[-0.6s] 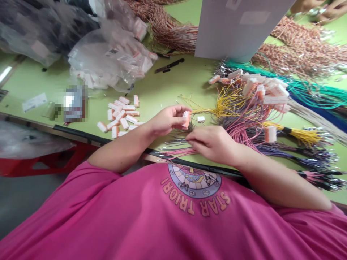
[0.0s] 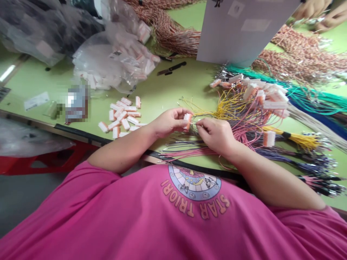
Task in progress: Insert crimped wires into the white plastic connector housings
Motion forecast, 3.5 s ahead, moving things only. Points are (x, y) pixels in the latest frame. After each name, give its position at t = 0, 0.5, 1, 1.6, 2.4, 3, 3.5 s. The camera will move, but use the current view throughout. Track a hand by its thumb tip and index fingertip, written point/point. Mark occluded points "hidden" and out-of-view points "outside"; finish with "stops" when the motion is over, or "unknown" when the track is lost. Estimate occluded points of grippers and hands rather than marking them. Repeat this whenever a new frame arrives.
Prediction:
right hand: (199, 126)/(197, 130) (196, 130)/(195, 133) (195, 128)/(196, 131) (200, 153)/(199, 157) (199, 130)/(199, 134) (201, 132)/(200, 136) (196, 133)/(195, 137)

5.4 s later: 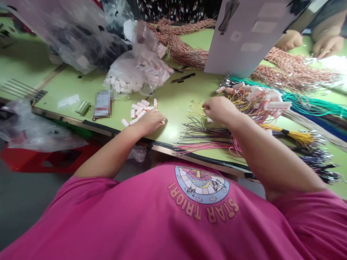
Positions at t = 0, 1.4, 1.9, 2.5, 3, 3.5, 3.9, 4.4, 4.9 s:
white and orange connector housing: (163, 121) (203, 118) (203, 119) (203, 120) (197, 111) (196, 111) (199, 115) (202, 119) (203, 121)
yellow crimped wire: (204, 108) (212, 114) (210, 114) (210, 114) (209, 112) (208, 112) hidden hidden hidden
left hand: (163, 123)/(165, 122) (210, 119)/(206, 114) (211, 120)/(206, 116) (211, 120)/(207, 117) (203, 112)/(199, 107) (200, 112)/(198, 106) (203, 115)/(201, 110) (207, 119)/(205, 115) (209, 124)/(206, 119)
right hand: (208, 110)/(205, 110) (213, 118)/(211, 124) (209, 118)/(207, 123) (209, 120)/(207, 126) (213, 122)/(212, 125) (217, 128)/(213, 129) (210, 128)/(202, 128) (214, 120)/(209, 122) (210, 121)/(206, 127)

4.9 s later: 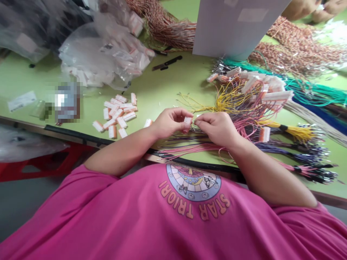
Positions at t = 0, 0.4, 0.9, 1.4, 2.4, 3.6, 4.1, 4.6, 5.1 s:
white and orange connector housing: (188, 123) (187, 121) (187, 122) (188, 123) (187, 120) (180, 110) (186, 120) stops
left hand: (195, 127)/(192, 119) (195, 125)/(191, 117) (194, 124)/(192, 117) (196, 124)/(192, 117) (194, 123)/(191, 116) (183, 113)/(183, 103) (190, 122)/(190, 112) (191, 123)/(190, 113) (194, 126)/(191, 117)
right hand: (197, 122)/(193, 128) (197, 120)/(193, 125) (194, 120)/(193, 126) (197, 120)/(195, 126) (196, 118)/(193, 123) (202, 134)/(201, 136) (194, 131)/(188, 135) (200, 122)/(198, 127) (195, 125)/(195, 127)

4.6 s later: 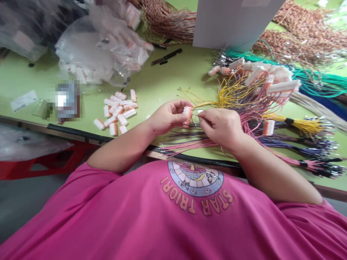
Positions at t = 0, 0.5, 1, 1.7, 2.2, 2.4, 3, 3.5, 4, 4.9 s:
white and orange connector housing: (187, 115) (188, 117) (182, 108) (183, 109) (183, 110) (185, 113) (187, 114) (189, 117) (183, 110) (185, 113)
left hand: (192, 118)/(191, 108) (195, 122)/(192, 113) (185, 110)/(185, 101) (187, 111)/(185, 102) (189, 114)/(186, 103) (191, 115)/(189, 105) (192, 116)/(191, 107) (196, 123)/(192, 112) (193, 115)/(187, 105) (190, 118)/(188, 107)
right hand: (201, 117)/(200, 122) (196, 120)/(197, 123) (205, 135)/(204, 139) (202, 140)/(200, 144) (200, 136)/(197, 139) (199, 139)/(194, 140) (201, 119)/(198, 123) (196, 119)/(196, 126) (203, 123)/(202, 127) (198, 150)/(191, 152)

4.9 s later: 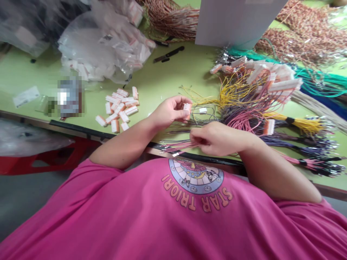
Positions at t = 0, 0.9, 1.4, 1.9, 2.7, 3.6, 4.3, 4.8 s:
white and orange connector housing: (187, 110) (189, 110) (191, 112) (314, 99) (292, 89) (284, 117) stops
white and orange connector housing: (150, 118) (150, 118) (150, 118) (150, 118) (151, 117) (180, 100) (191, 102) (190, 101)
left hand: (192, 116)/(190, 105) (194, 114)/(194, 103) (198, 115)/(194, 105) (198, 146)/(206, 128) (152, 121)/(145, 122) (182, 106)/(179, 97) (197, 110)/(191, 99) (194, 100)/(192, 95)
right hand: (199, 148)/(192, 149) (200, 122)/(200, 127) (194, 121)/(194, 129) (303, 112)/(303, 117) (260, 87)/(256, 99) (208, 101)/(203, 102) (206, 103)/(201, 106) (204, 102)/(199, 107)

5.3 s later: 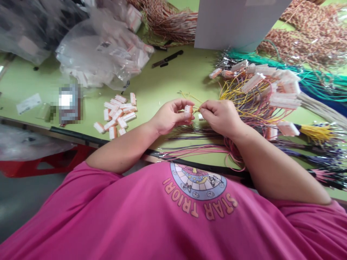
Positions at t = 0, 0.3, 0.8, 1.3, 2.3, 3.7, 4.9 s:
white and orange connector housing: (188, 113) (189, 114) (183, 106) (182, 104) (188, 116) (189, 116) (190, 117)
left hand: (196, 116)/(192, 105) (196, 120)/(195, 109) (189, 109)/(189, 101) (185, 108)/(187, 97) (196, 119)/(193, 110) (196, 118)/(193, 109) (199, 121)/(195, 111)
right hand: (201, 110)/(197, 114) (199, 111)/(195, 115) (202, 109)/(198, 111) (204, 126)/(202, 126) (194, 131)/(187, 126) (205, 114)/(200, 118) (199, 115)/(196, 119)

